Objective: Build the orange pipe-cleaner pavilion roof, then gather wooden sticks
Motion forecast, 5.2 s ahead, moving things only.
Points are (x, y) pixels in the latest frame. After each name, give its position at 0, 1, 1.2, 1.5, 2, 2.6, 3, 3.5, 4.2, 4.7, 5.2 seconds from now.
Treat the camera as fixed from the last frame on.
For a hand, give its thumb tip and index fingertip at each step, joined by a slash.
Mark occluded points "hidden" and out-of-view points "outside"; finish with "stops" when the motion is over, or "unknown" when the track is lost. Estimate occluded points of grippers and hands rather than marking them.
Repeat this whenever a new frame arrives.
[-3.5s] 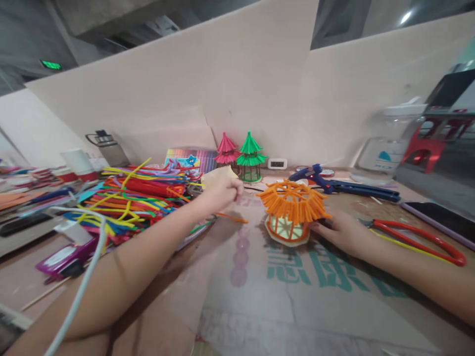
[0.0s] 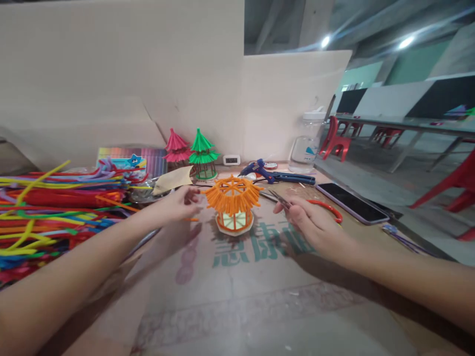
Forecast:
orange pipe-cleaner pavilion: (234, 203) (225, 195) stops
small metal snips: (282, 202) (266, 216) stops
left hand: (207, 202)/(202, 192) (215, 209)/(220, 208) (215, 211)/(220, 207) (217, 210)/(220, 207) (216, 210)/(219, 207) stops
right hand: (285, 205)/(276, 214) (268, 219)/(270, 231) stops

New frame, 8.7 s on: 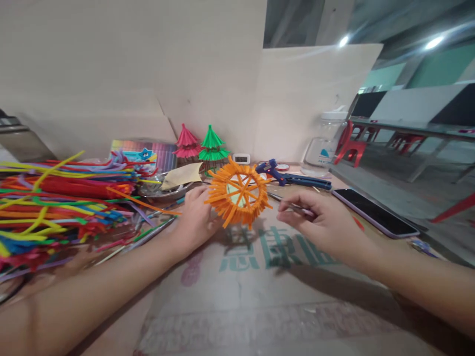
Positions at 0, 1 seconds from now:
small metal snips: (292, 207) (322, 159)
right hand: (272, 214)/(278, 215) (302, 156)/(313, 176)

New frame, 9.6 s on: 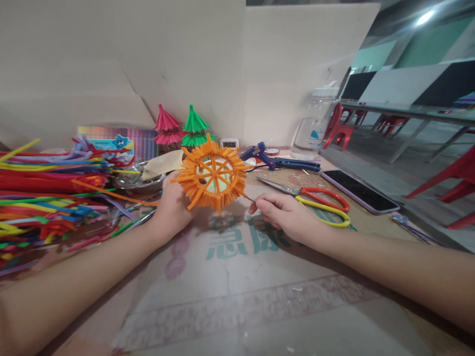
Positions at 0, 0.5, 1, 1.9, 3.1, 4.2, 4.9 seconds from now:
small metal snips: (253, 201) (253, 201) (252, 201) (259, 192) stops
left hand: (204, 194)/(207, 196) (204, 194)/(206, 195) (209, 191)/(210, 186) (206, 189)/(205, 177) (206, 188)/(206, 171) stops
right hand: (251, 202)/(249, 215) (251, 201)/(250, 216) (253, 203)/(252, 215) (258, 192)/(251, 204) (258, 191)/(254, 205) (257, 192)/(252, 205) (257, 195)/(252, 205)

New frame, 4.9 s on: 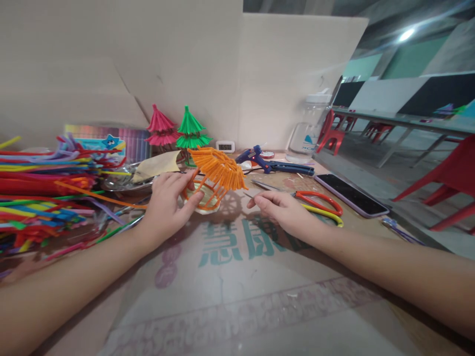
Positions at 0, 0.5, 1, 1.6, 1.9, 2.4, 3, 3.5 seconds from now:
orange pipe-cleaner pavilion: (214, 178) (214, 178) (209, 180) (204, 183) stops
small metal snips: (252, 197) (253, 196) (257, 194) (246, 210) stops
right hand: (253, 199)/(248, 209) (254, 198)/(248, 208) (256, 197)/(258, 212) (248, 212)/(248, 226) stops

